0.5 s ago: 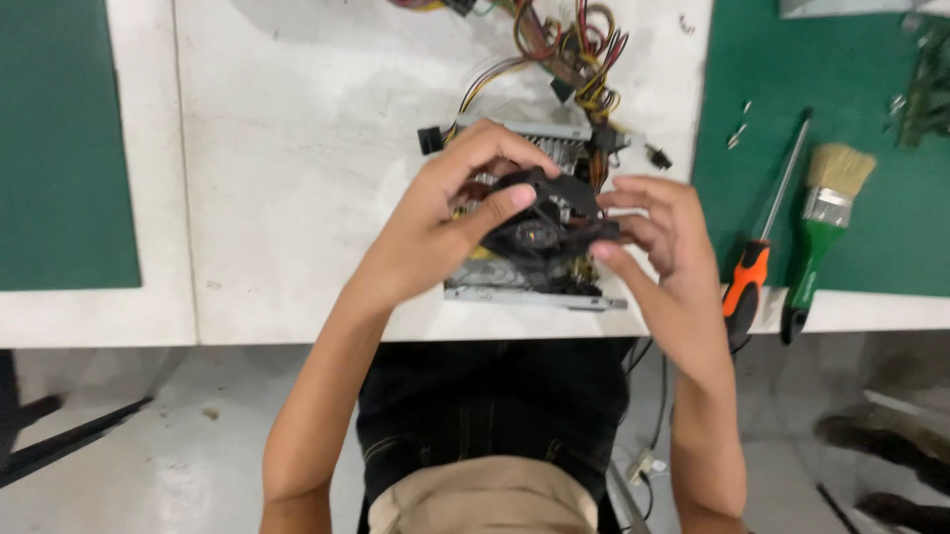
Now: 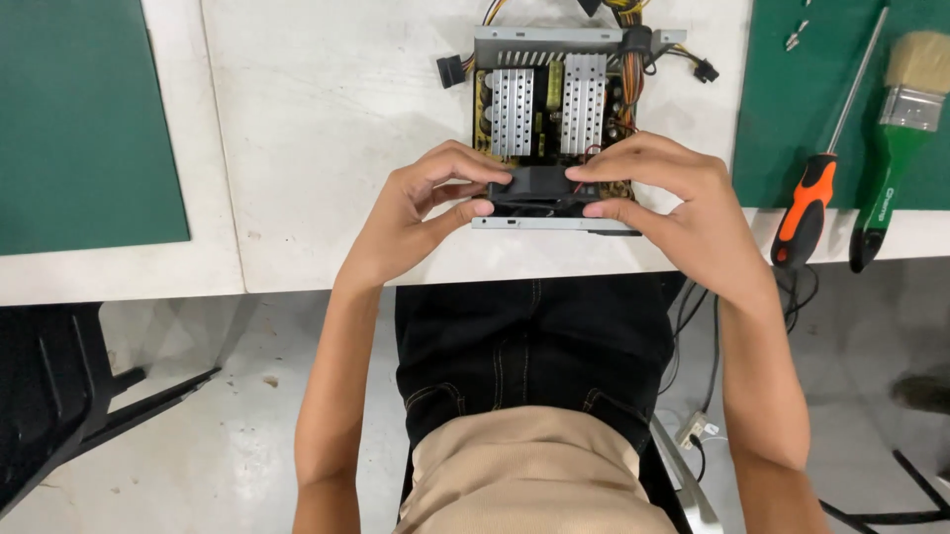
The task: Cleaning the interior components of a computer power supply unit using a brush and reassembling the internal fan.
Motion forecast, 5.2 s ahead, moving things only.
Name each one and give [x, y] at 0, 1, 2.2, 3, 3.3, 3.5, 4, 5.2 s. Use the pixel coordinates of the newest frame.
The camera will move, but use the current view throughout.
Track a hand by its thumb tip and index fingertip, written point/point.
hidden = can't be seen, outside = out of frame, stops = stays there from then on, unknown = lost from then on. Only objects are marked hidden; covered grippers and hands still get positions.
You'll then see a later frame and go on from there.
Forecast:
black cooling fan: [540, 188] [531, 208] [551, 169] [565, 133] [566, 140] [571, 151] [573, 181] [567, 173]
open power supply unit with cables: [555, 131] [555, 131] [560, 121] [586, 103] [581, 107] [574, 95] [572, 105] [588, 92]
left hand: [491, 204]/[506, 180] [493, 203]/[504, 190] [515, 204]/[513, 176] [506, 144]/[515, 115] [508, 149]/[516, 120] [514, 176]/[524, 145] [522, 216]/[530, 192] [662, 330]/[676, 317]
right hand: [587, 208]/[572, 172] [585, 250]/[568, 209] [599, 177]/[607, 163] [633, 93]/[639, 85] [627, 103]/[634, 94] [619, 153]/[627, 125] [867, 23]/[872, 12] [660, 340]/[737, 334]

